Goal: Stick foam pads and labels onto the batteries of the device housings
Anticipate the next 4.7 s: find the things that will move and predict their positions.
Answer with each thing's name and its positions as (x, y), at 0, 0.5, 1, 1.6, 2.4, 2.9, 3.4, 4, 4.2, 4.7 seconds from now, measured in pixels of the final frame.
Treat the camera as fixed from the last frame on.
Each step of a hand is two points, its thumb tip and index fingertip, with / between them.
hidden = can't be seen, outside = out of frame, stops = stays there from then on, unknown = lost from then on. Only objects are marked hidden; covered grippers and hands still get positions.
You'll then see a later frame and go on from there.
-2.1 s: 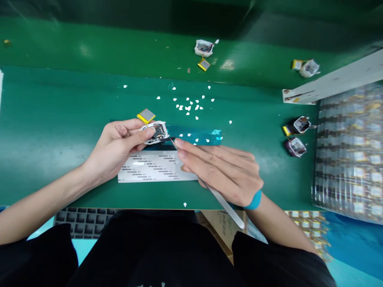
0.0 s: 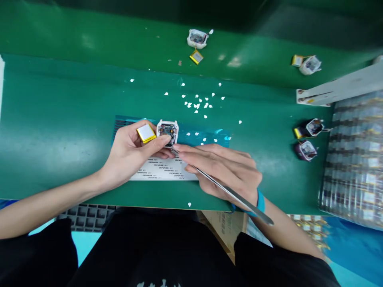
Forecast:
white device housing with yellow battery: (167, 133) (135, 35) (122, 37) stops
white device housing with yellow battery: (197, 38) (197, 38) (187, 34) (186, 142) (174, 149) (175, 155) (173, 153) (173, 150) (172, 149) (176, 154)
metal tweezers: (221, 186) (221, 197) (210, 190) (224, 157) (186, 168) (202, 156) (205, 161) (231, 120) (218, 133) (191, 174)
left hand: (180, 137)/(159, 141) (141, 48)/(129, 52) (197, 42)/(191, 32) (187, 141)/(197, 129) (174, 148)/(191, 140) (183, 153)/(189, 152) (186, 148)/(186, 149) (184, 147)/(185, 143) (183, 145)/(183, 139) (188, 154)/(175, 146)
right hand: (184, 161)/(176, 159) (188, 164)/(183, 156) (184, 163)/(181, 155) (209, 148)/(204, 136) (192, 150)/(182, 147) (196, 146)/(187, 147) (191, 147)/(188, 146) (221, 123)/(211, 110) (215, 128)/(203, 114) (205, 154)/(182, 147)

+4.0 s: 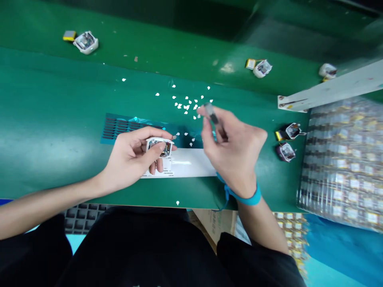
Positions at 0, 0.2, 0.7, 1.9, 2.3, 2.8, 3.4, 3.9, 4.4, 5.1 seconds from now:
white device housing with yellow battery: (159, 147) (158, 146) (162, 152) (166, 154) (164, 147) (164, 149) (165, 151) (170, 159) stops
metal tweezers: (214, 121) (202, 133) (176, 171) (197, 141) (222, 125) (190, 149) (211, 133) (215, 133) (212, 132) (215, 134)
left hand: (170, 145)/(172, 142) (169, 144)/(170, 138) (174, 152)/(161, 145) (171, 160)/(170, 148) (170, 148)/(166, 144) (171, 149)/(167, 145) (169, 153)/(172, 148) (173, 165)/(182, 154) stops
right hand: (205, 124)/(196, 111) (200, 128)/(188, 115) (189, 152)/(169, 145) (166, 148)/(171, 148) (204, 120)/(193, 149) (175, 155)/(182, 174) (194, 131)/(188, 151) (194, 128)/(188, 150) (193, 128)/(188, 149) (192, 134)/(185, 154)

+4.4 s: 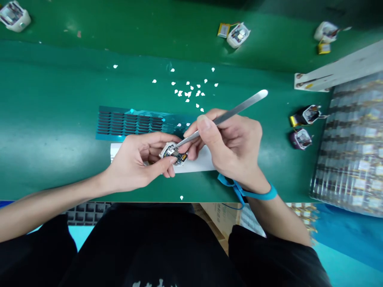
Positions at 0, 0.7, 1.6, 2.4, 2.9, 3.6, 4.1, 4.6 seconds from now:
white device housing with yellow battery: (174, 154) (173, 155) (161, 137) (159, 139) (166, 152) (119, 89) (127, 111) (136, 124)
metal tweezers: (220, 120) (224, 122) (223, 120) (202, 133) (206, 148) (217, 148) (195, 178) (180, 182)
left hand: (176, 160)/(184, 147) (174, 159)/(184, 150) (156, 137)/(159, 137) (151, 144)/(158, 141) (159, 151)/(169, 149) (117, 90)/(122, 101) (136, 118)/(120, 124) (144, 128)/(124, 138)
right hand: (196, 116)/(191, 142) (195, 124)/(188, 148) (195, 121)/(186, 138) (180, 139)/(179, 147) (186, 145)/(175, 148) (189, 137)/(177, 125) (174, 160)/(162, 154) (164, 163)/(154, 155)

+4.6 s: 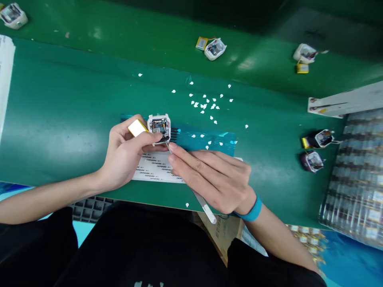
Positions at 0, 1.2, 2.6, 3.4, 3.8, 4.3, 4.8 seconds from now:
white device housing with yellow battery: (159, 129) (162, 125) (112, 28) stops
white device housing with yellow battery: (215, 49) (215, 49) (178, 94) (173, 147) (175, 151) (174, 153) (174, 146)
metal tweezers: (193, 188) (222, 203) (230, 158) (189, 158) (210, 151) (207, 161) (220, 139)
left hand: (164, 133)/(144, 140) (176, 133)/(154, 136) (203, 89)/(188, 71) (184, 141)/(185, 140) (187, 151)/(185, 146) (186, 153)/(187, 153) (181, 147)/(182, 137)
right hand: (177, 168)/(170, 159) (184, 166)/(176, 160) (216, 155)/(198, 150) (188, 151)/(180, 145) (195, 145)/(190, 145) (196, 149)/(186, 142) (212, 131)/(204, 115)

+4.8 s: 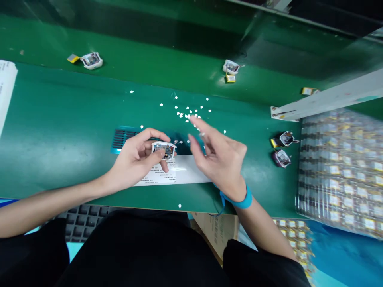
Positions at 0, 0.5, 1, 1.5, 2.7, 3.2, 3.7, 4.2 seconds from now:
white device housing with yellow battery: (163, 151) (165, 153) (163, 157) (163, 156) (165, 159) (168, 160) hidden hidden
metal tweezers: (200, 143) (184, 171) (173, 178) (178, 182) (205, 171) (200, 143) (200, 144) (202, 140)
left hand: (169, 152)/(170, 143) (170, 154)/(166, 145) (168, 154)/(164, 153) (168, 154)/(166, 153) (171, 158)/(164, 156) (173, 163)/(174, 156) (170, 179)/(170, 181) (167, 175)/(167, 179)
right hand: (194, 137)/(186, 125) (189, 154)/(171, 146) (179, 163)/(166, 147) (178, 164)/(168, 154) (187, 153)/(175, 152) (184, 144)/(178, 157) (189, 138)/(187, 159) (188, 137)/(188, 154)

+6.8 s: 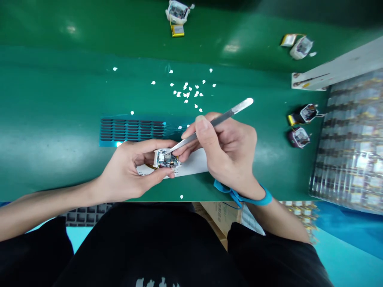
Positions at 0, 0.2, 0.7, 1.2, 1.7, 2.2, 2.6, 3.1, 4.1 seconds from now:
white device housing with yellow battery: (166, 159) (166, 158) (161, 138) (171, 154) (169, 181) (149, 119) (145, 115) (151, 122) (165, 152)
metal tweezers: (211, 125) (212, 126) (200, 133) (206, 144) (216, 149) (200, 176) (211, 129) (198, 136) (205, 122)
left hand: (172, 171)/(182, 149) (169, 167)/(182, 151) (157, 140)/(169, 136) (162, 153)/(164, 152) (161, 155)/(169, 162) (152, 120)/(145, 124) (152, 115)/(138, 122) (155, 123)/(143, 129) (163, 151)/(167, 148)
right hand: (193, 117)/(186, 141) (191, 122)/(182, 144) (184, 139)/(184, 147) (182, 147)/(176, 148) (195, 136)/(180, 128) (180, 160)/(167, 154) (185, 134)/(177, 136) (180, 137)/(175, 141) (185, 126)/(183, 124)

